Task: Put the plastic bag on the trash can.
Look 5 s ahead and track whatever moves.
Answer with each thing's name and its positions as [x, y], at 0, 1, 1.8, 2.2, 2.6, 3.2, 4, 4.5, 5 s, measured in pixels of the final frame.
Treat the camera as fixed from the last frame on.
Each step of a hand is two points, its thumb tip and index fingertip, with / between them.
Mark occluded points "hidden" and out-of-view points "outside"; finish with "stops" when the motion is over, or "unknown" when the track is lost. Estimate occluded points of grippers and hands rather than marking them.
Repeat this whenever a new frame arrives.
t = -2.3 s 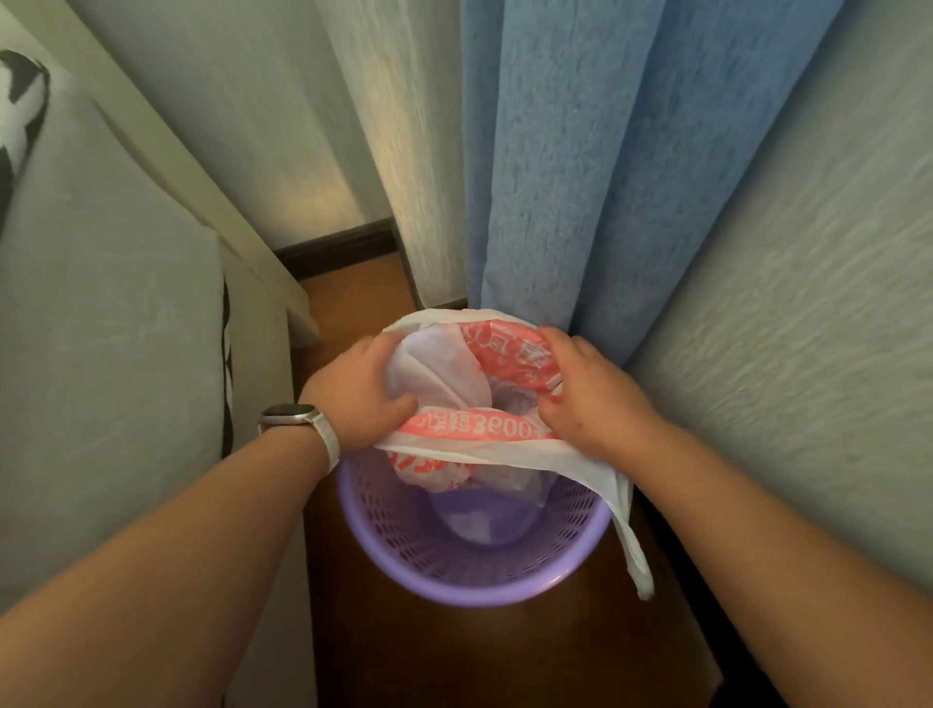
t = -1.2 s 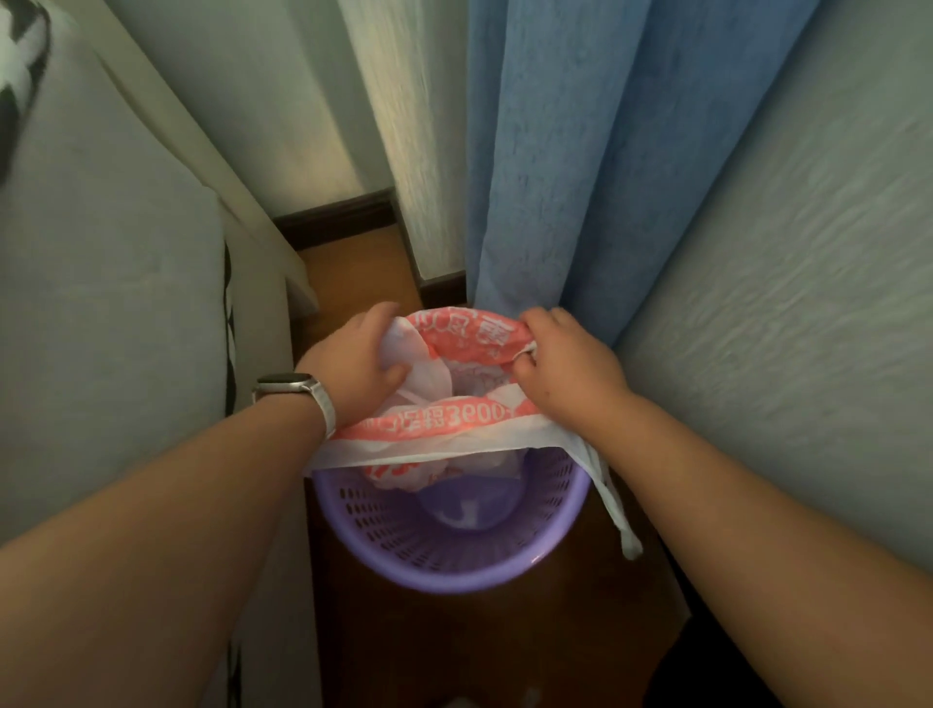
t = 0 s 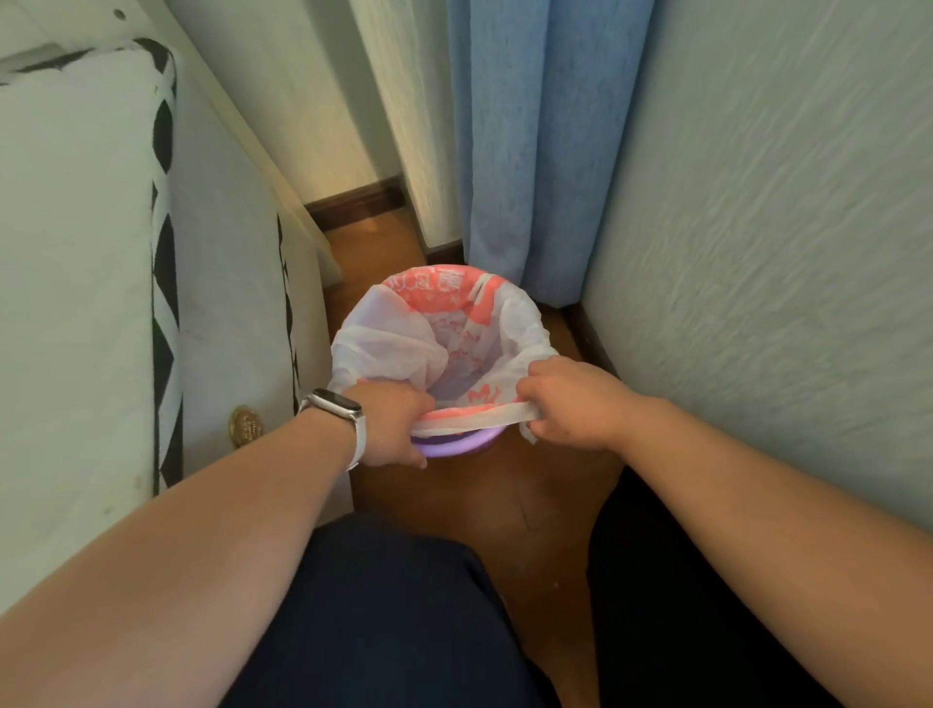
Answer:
white plastic bag with red print: [442, 350] [455, 291] [450, 287] [446, 283] [445, 277] [467, 275] [462, 232] [473, 220] [481, 207]
purple perforated trash can: [455, 438] [455, 438] [455, 438] [455, 438] [451, 305] [453, 370] [455, 369] [459, 355] [462, 345]
left hand: [431, 462]/[433, 423] [418, 371]/[411, 365] [415, 339]/[418, 355] [450, 344]/[437, 350] [491, 351]/[490, 335] [442, 295]/[454, 271] [422, 220]/[437, 205] [467, 210]/[455, 207] [448, 189]/[432, 204]
right hand: [526, 424]/[522, 414] [518, 361]/[517, 362] [507, 374]/[509, 380] [496, 339]/[495, 305] [499, 342]/[500, 310] [490, 291]/[494, 259] [472, 246]/[496, 187] [488, 217]/[501, 209] [509, 202]/[522, 187]

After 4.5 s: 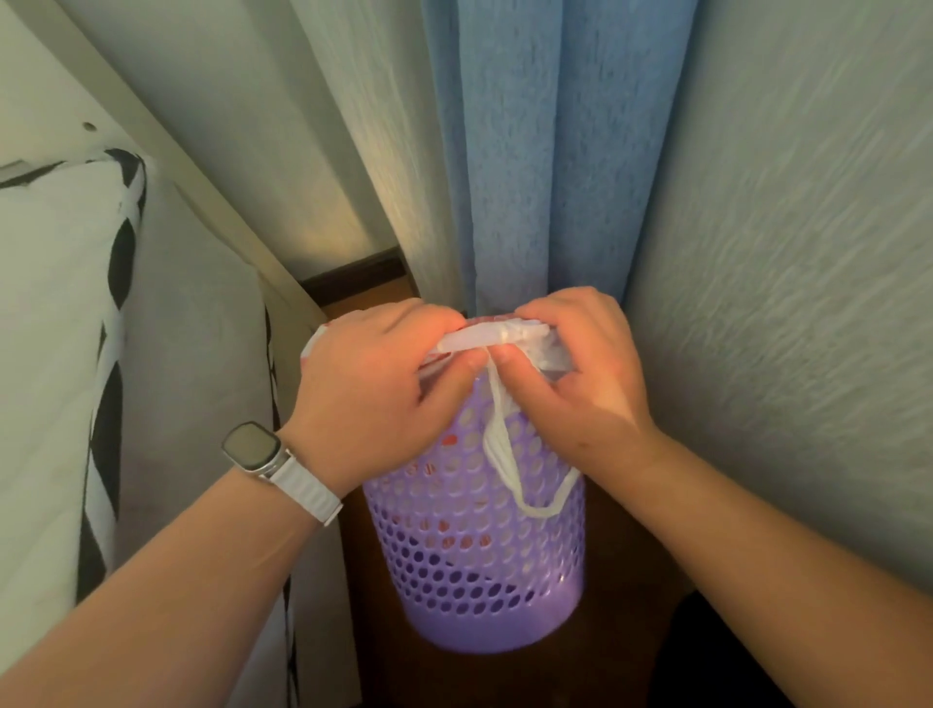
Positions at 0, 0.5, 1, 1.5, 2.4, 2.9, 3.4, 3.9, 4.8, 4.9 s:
white plastic bag with red print: [484, 342] [494, 328] [491, 313] [483, 298] [476, 305] [479, 301] [487, 303] [493, 291] stops
purple perforated trash can: [475, 493] [479, 484] [471, 462] [467, 437] [465, 446] [476, 447] [482, 451] [489, 444] [472, 438] [481, 440]
left hand: [477, 338]/[461, 327] [451, 315]/[432, 327] [471, 315]/[469, 295] [415, 282]/[407, 302] [436, 304]/[411, 315] [436, 298]/[408, 316] [477, 302]/[414, 321] [433, 277]/[390, 307] [422, 279]/[401, 297] [426, 280]/[409, 300]
right hand: [502, 338]/[517, 321] [527, 319]/[541, 299] [503, 316]/[517, 294] [533, 308]/[541, 261] [497, 325]/[512, 284] [511, 306]/[532, 271] [515, 309]/[536, 293] [558, 283]/[573, 252] [540, 288]/[565, 241] [544, 285]/[568, 251]

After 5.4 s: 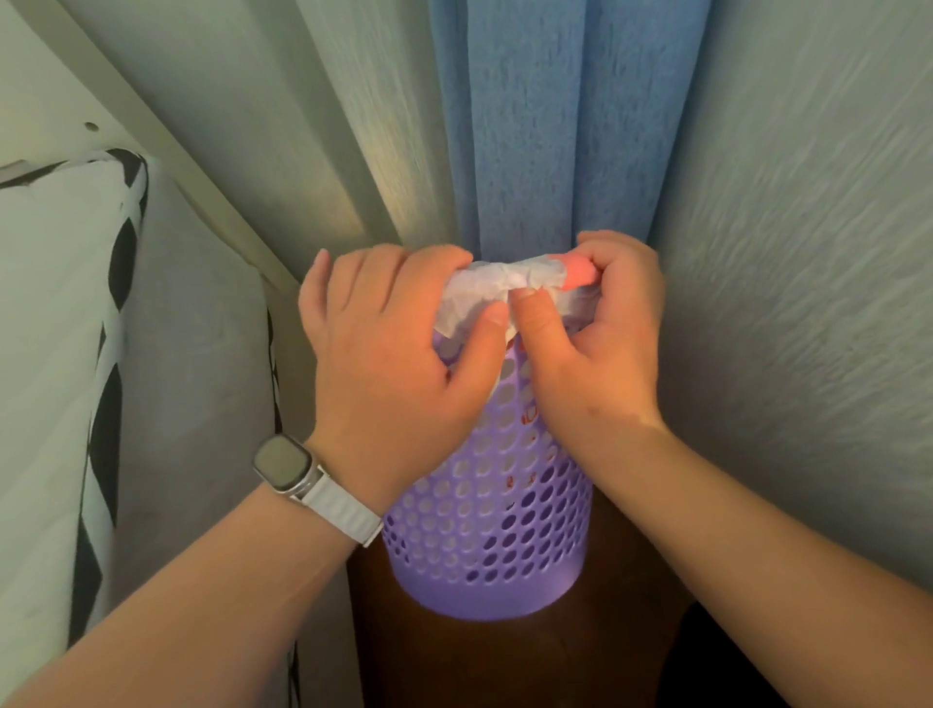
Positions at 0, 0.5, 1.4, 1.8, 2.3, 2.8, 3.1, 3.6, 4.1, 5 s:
purple perforated trash can: [488, 460] [469, 437] [464, 433] [494, 443] [473, 443] [497, 445] [491, 456] [481, 444] [495, 449] [488, 445]
left hand: [490, 301]/[464, 272] [429, 270]/[391, 288] [433, 278]/[410, 286] [439, 274]/[424, 275] [432, 289]/[424, 291] [443, 283]/[433, 287] [493, 304]/[468, 280] [433, 288]/[413, 296] [496, 312]/[467, 276] [438, 296]/[428, 302]
right hand: [528, 282]/[561, 262] [539, 284]/[568, 245] [510, 302]/[541, 263] [552, 275]/[579, 256] [514, 302]/[537, 258] [562, 282]/[586, 250] [529, 295]/[556, 276] [540, 306]/[567, 251] [552, 290]/[572, 275] [558, 288]/[573, 278]

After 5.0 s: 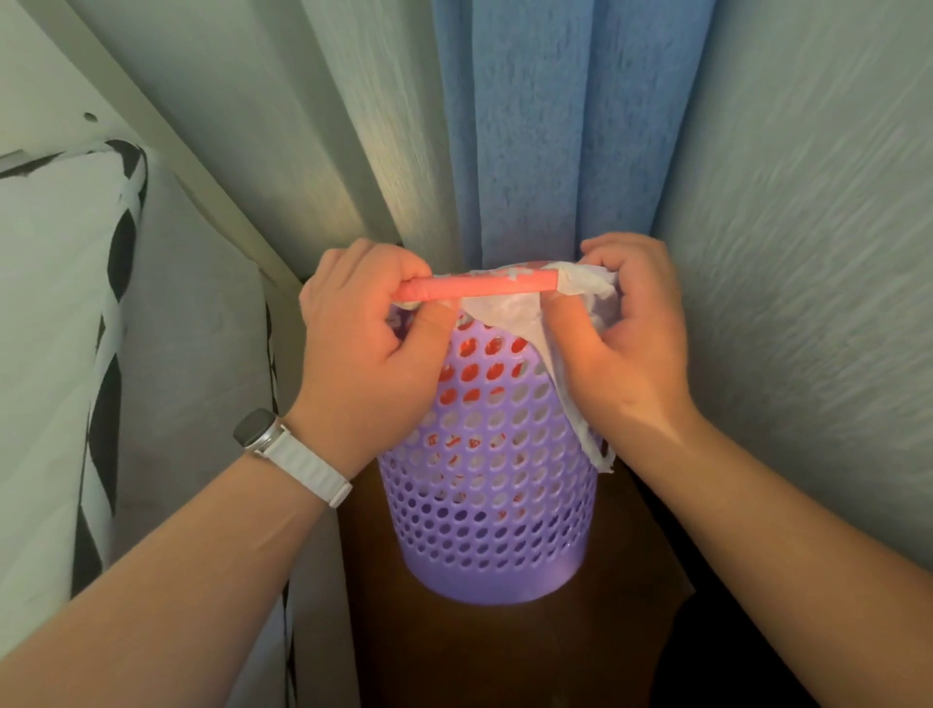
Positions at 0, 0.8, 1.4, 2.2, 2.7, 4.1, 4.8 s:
white plastic bag with red print: [503, 295] [495, 302] [501, 290] [506, 310] [509, 287] [496, 302] [516, 309]
purple perforated trash can: [487, 438] [474, 436] [484, 456] [473, 445] [480, 464] [479, 448] [512, 458]
left hand: [439, 290]/[429, 296] [429, 279]/[409, 289] [498, 290]/[452, 290] [473, 293]/[424, 296] [492, 295]/[479, 271] [454, 291]/[440, 297] [490, 312]/[483, 288]
right hand: [558, 283]/[573, 274] [538, 291]/[560, 243] [525, 295]/[555, 273] [550, 301]/[566, 271] [521, 288]/[549, 270] [521, 303]/[541, 277] [541, 304]/[570, 295]

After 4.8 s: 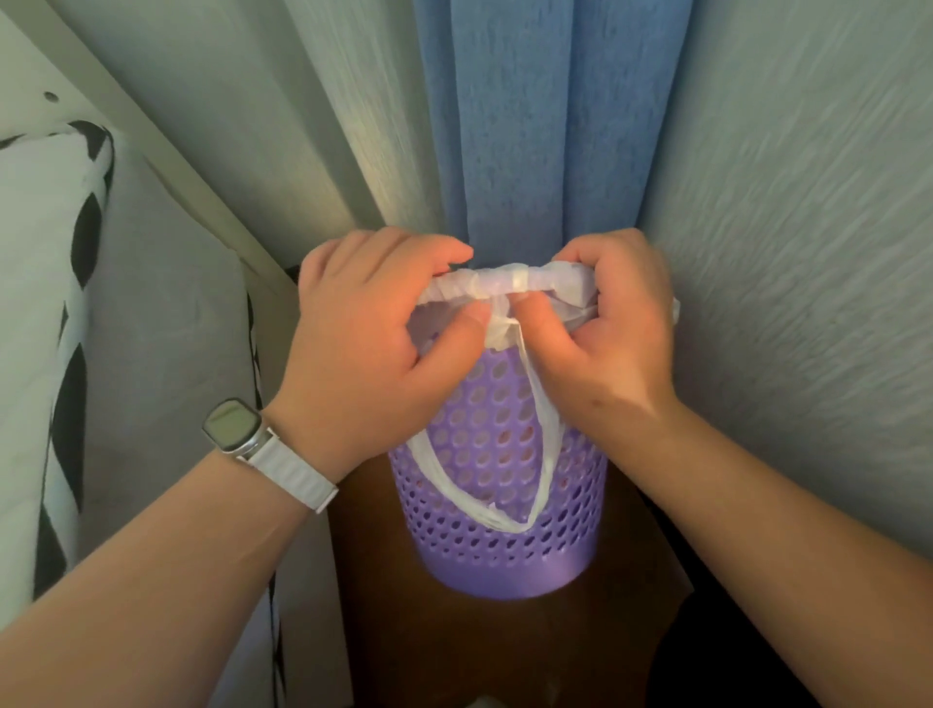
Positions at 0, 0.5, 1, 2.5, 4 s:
white plastic bag with red print: [499, 288] [484, 301] [493, 292] [497, 277] [483, 271]
purple perforated trash can: [496, 441] [459, 429] [486, 434] [483, 446] [482, 421]
left hand: [471, 290]/[464, 267] [422, 274]/[416, 281] [437, 269]/[428, 285] [476, 278]/[456, 258] [415, 255]/[387, 275]
right hand: [524, 283]/[554, 273] [524, 274]/[542, 234] [535, 258]/[560, 270] [514, 274]/[546, 270] [525, 262]/[553, 207]

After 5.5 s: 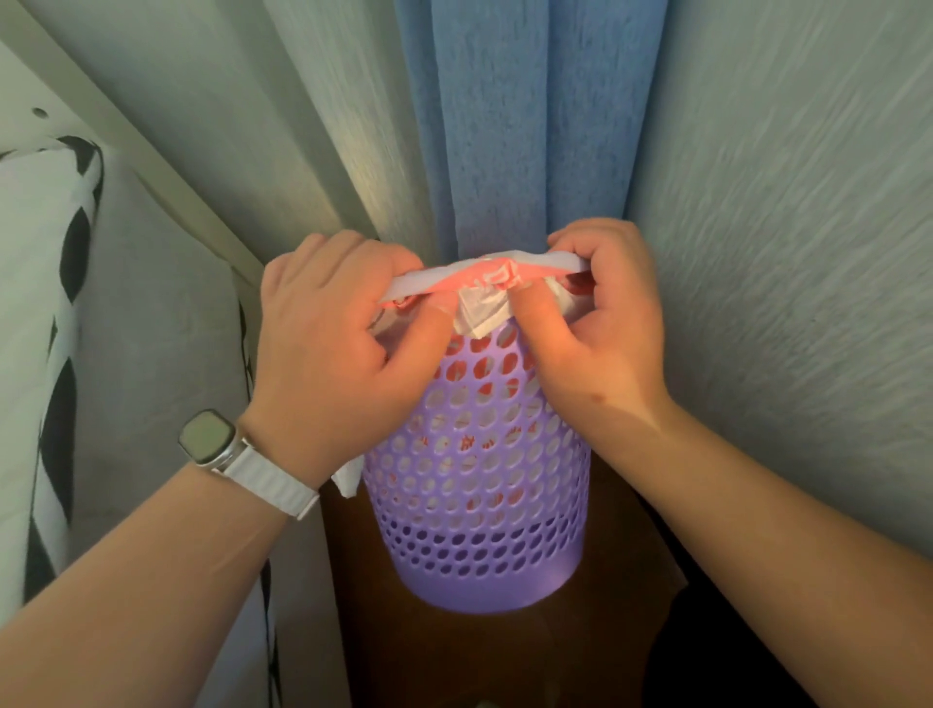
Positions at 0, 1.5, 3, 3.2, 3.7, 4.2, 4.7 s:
white plastic bag with red print: [481, 285] [489, 290] [490, 285] [488, 281] [495, 289] [490, 294] [498, 300]
purple perforated trash can: [478, 442] [470, 451] [478, 442] [488, 448] [486, 443] [468, 416] [498, 446]
left hand: [436, 282]/[412, 283] [460, 293]/[454, 272] [404, 281]/[395, 296] [415, 287]/[405, 303] [458, 292]/[433, 291] [438, 304]/[410, 302] [469, 309]/[457, 293]
right hand: [527, 274]/[547, 262] [492, 292]/[524, 284] [505, 298]/[534, 234] [519, 278]/[541, 246] [510, 286]/[535, 256] [538, 287]/[550, 268] [520, 292]/[542, 280]

